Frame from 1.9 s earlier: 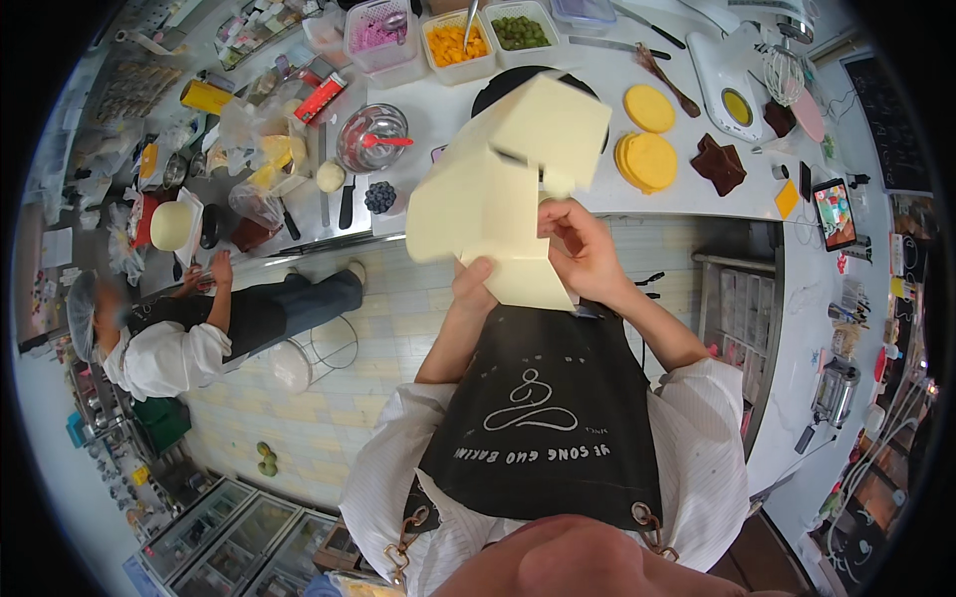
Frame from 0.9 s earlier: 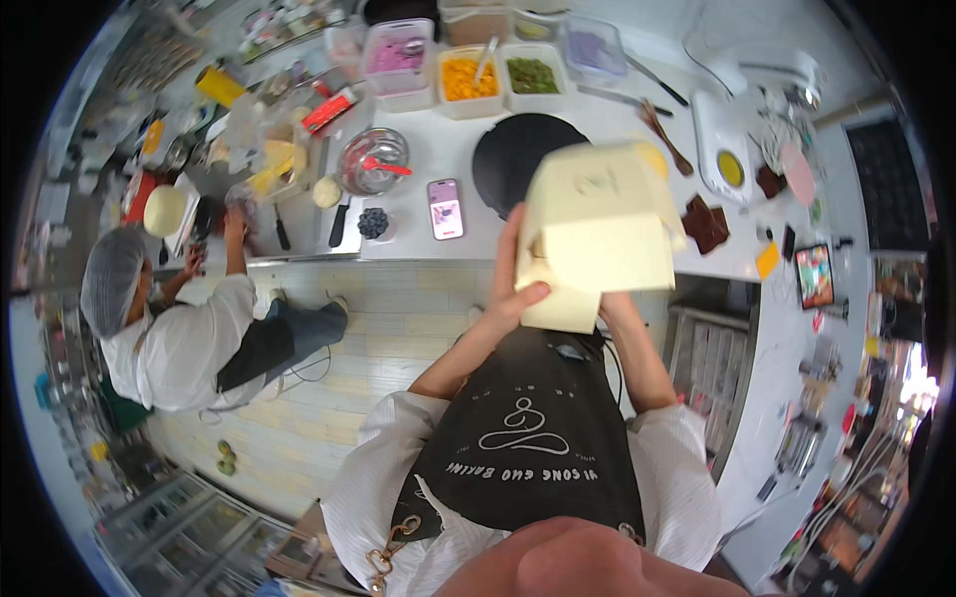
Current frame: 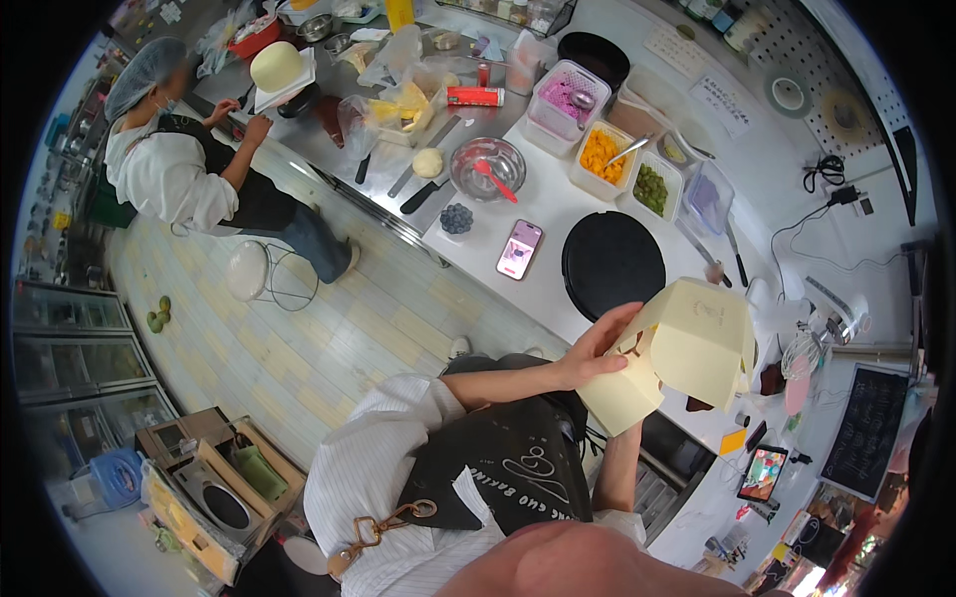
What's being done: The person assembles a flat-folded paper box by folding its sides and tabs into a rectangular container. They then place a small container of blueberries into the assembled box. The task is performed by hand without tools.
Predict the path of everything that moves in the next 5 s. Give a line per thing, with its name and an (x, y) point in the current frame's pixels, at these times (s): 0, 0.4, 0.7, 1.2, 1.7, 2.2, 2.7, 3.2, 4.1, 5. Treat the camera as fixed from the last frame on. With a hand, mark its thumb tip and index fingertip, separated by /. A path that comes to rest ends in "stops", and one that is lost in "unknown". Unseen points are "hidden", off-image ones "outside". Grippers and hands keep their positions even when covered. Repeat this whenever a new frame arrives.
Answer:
pale yellow paper box: (672, 352) (632, 341) (611, 315) (606, 321) (603, 313) (621, 316) (620, 298) (614, 276) (616, 264) (661, 260)
left hand: (624, 363)/(638, 303) (614, 341)/(637, 325) (590, 342)/(630, 335) (574, 355)/(632, 353) (586, 371)/(634, 358) (600, 349)/(592, 332) (625, 299)/(618, 287) (610, 292)/(606, 287) (608, 287)/(606, 281) (639, 245)/(635, 232)
right hand: (644, 363)/(636, 340) (639, 366)/(641, 344) (617, 367)/(634, 348) (604, 384)/(630, 378) (612, 378)/(629, 376) (627, 345)/(633, 339) (624, 309)/(629, 308) (616, 301)/(619, 298) (618, 299)/(622, 294) (667, 275)/(703, 271)

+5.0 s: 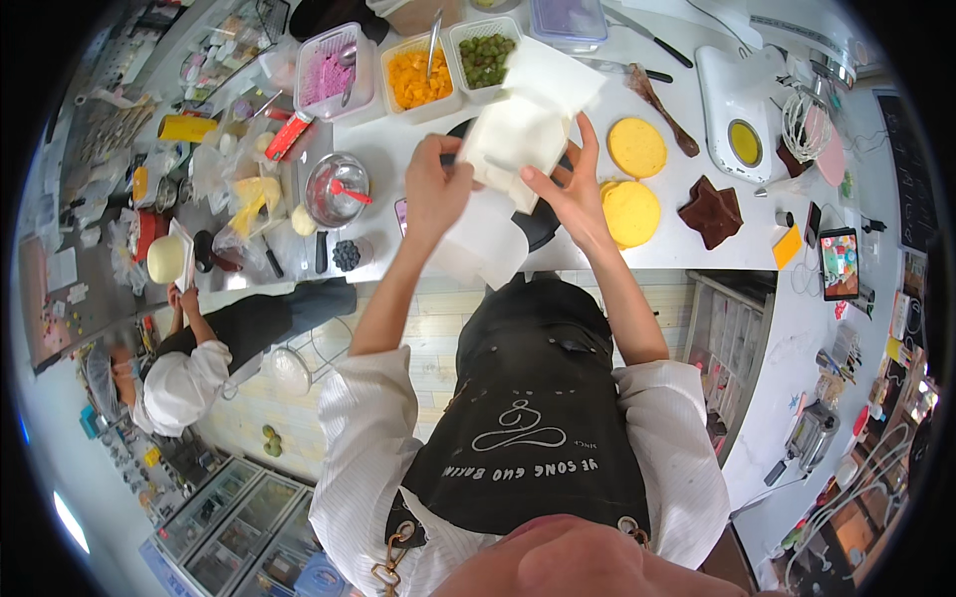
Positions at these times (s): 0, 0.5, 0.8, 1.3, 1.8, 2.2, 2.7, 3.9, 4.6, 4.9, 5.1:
pale yellow paper box: (511, 157) (508, 194) (497, 208) (472, 246) (492, 214) (487, 198) (534, 187) (520, 240) (543, 227) (556, 225) (576, 228)
left hand: (472, 164)/(462, 151) (483, 248)/(484, 163) (491, 273)/(490, 182) (502, 282)/(433, 160) (519, 257)/(433, 166) (483, 237)/(423, 162) (475, 238)/(467, 194) (461, 250)/(459, 226) (478, 240)/(485, 217) (490, 236)/(500, 213) (498, 238)/(508, 211)
right hand: (521, 174)/(583, 118) (524, 269)/(537, 156) (564, 188)/(559, 116) (540, 247)/(484, 232) (526, 241)/(482, 225) (528, 202)/(503, 158) (590, 206)/(546, 163) (552, 264)/(514, 236) (563, 252)/(531, 223) (586, 246)/(546, 221) (586, 255)/(557, 225)

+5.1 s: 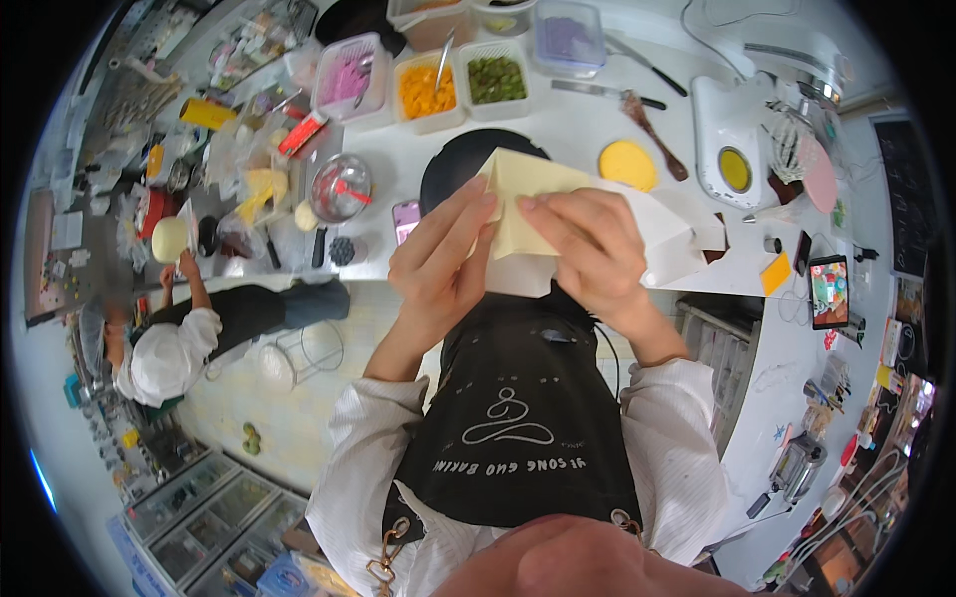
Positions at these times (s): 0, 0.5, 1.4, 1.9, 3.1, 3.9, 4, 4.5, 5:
pale yellow paper box: (545, 213) (617, 253) (607, 241) (485, 211) (528, 198) (539, 126) (528, 149) (465, 250) (484, 286)
left hand: (475, 221)/(484, 193) (519, 229)/(531, 214) (504, 234)/(500, 194) (372, 223)/(358, 206) (427, 228)/(414, 221) (429, 247)/(414, 229) (432, 252)/(421, 231) (416, 356)/(408, 318) (429, 409)/(439, 368)
right hand: (556, 242)/(526, 206) (578, 251)/(567, 223) (530, 235)/(515, 205) outside outside (651, 70)/(642, 60) (643, 114)/(628, 91) (575, 202)/(586, 170) (480, 302)/(479, 280)

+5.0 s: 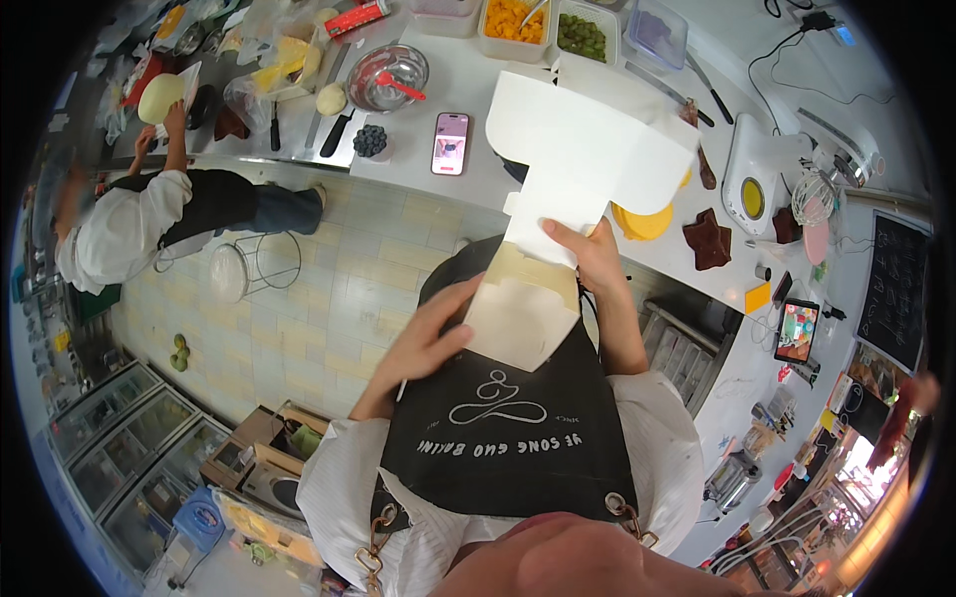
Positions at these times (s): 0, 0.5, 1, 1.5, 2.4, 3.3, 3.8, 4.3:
pale yellow paper box: (560, 209) (579, 320) (581, 314) (615, 317) (618, 343) (504, 280) (584, 276) (629, 232)
left hand: (466, 328)/(480, 285) (505, 266)/(515, 249) (547, 318)/(529, 229) (586, 349)/(568, 229) (586, 345)/(570, 241) (488, 268)/(500, 252) (532, 302)/(521, 245) (567, 213)/(586, 176)
right hand: (547, 224)/(543, 203) (543, 273)/(533, 257) (580, 259)/(568, 235) (634, 279)/(632, 254) (611, 297)/(604, 271) (567, 287)/(570, 228) (598, 241)/(598, 192) (611, 219)/(612, 171)

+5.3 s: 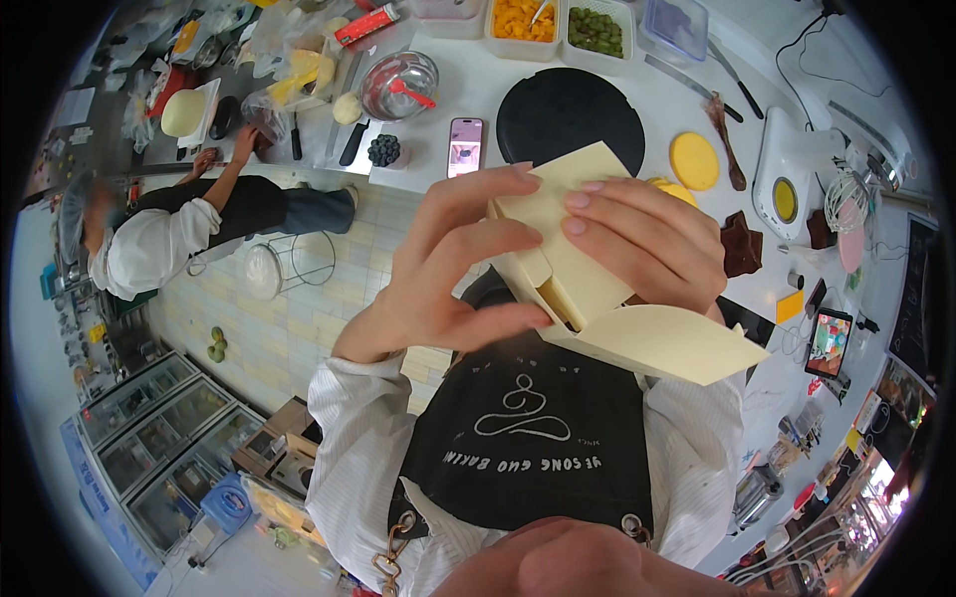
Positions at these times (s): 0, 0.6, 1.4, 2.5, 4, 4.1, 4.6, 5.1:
pale yellow paper box: (597, 276) (580, 285) (574, 292) (586, 245) (522, 273) (517, 254) (526, 268) (549, 231)
left hand: (551, 322)/(539, 226) (512, 284)/(499, 234) (492, 289)/(484, 262) (503, 271)/(519, 204) (490, 318)/(476, 193) (480, 306)/(463, 188) (436, 327)/(479, 245) (491, 247)/(491, 176)
right hand: (581, 266)/(577, 218) (562, 273)/(571, 226) (554, 290)/(535, 244) (563, 221)/(555, 195) (542, 255)/(538, 224) (542, 234)/(545, 223) (527, 282)/(498, 230) (534, 294)/(497, 256)

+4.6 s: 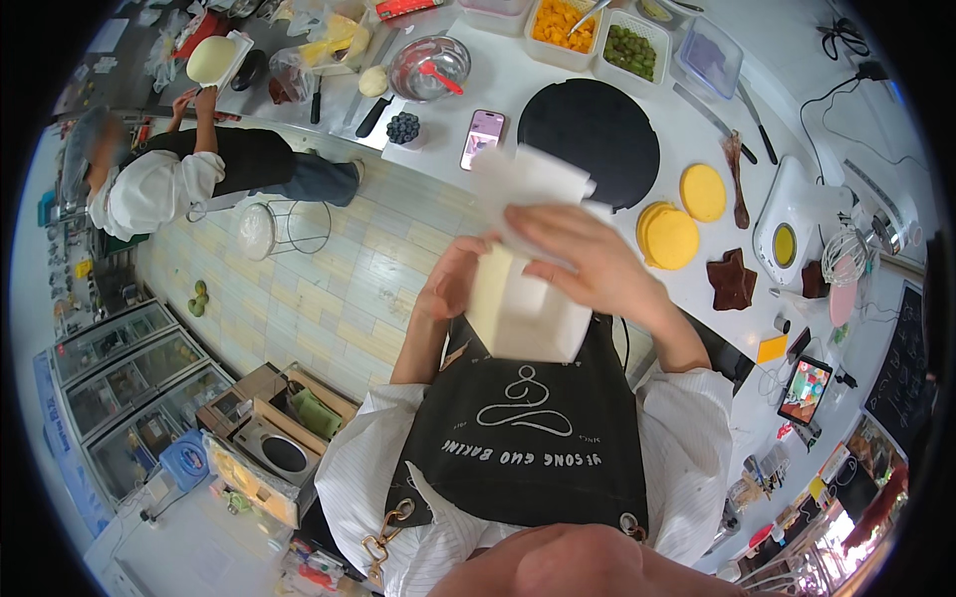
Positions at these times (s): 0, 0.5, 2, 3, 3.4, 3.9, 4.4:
pale yellow paper box: (530, 261) (561, 228) (463, 208) (478, 244) (478, 254) (491, 233) (491, 236)
left hand: (431, 305)/(486, 232) (503, 233)/(513, 166) (519, 225)/(532, 131) (536, 247)/(543, 174) (512, 251)/(527, 189) (511, 252)/(503, 185) (516, 246)/(506, 184)
right hand: (530, 275)/(512, 219) (535, 288)/(509, 242) (575, 223)/(539, 198) (570, 255)/(545, 221) (552, 261)/(527, 232) (538, 241)/(522, 220) (540, 234)/(528, 216)

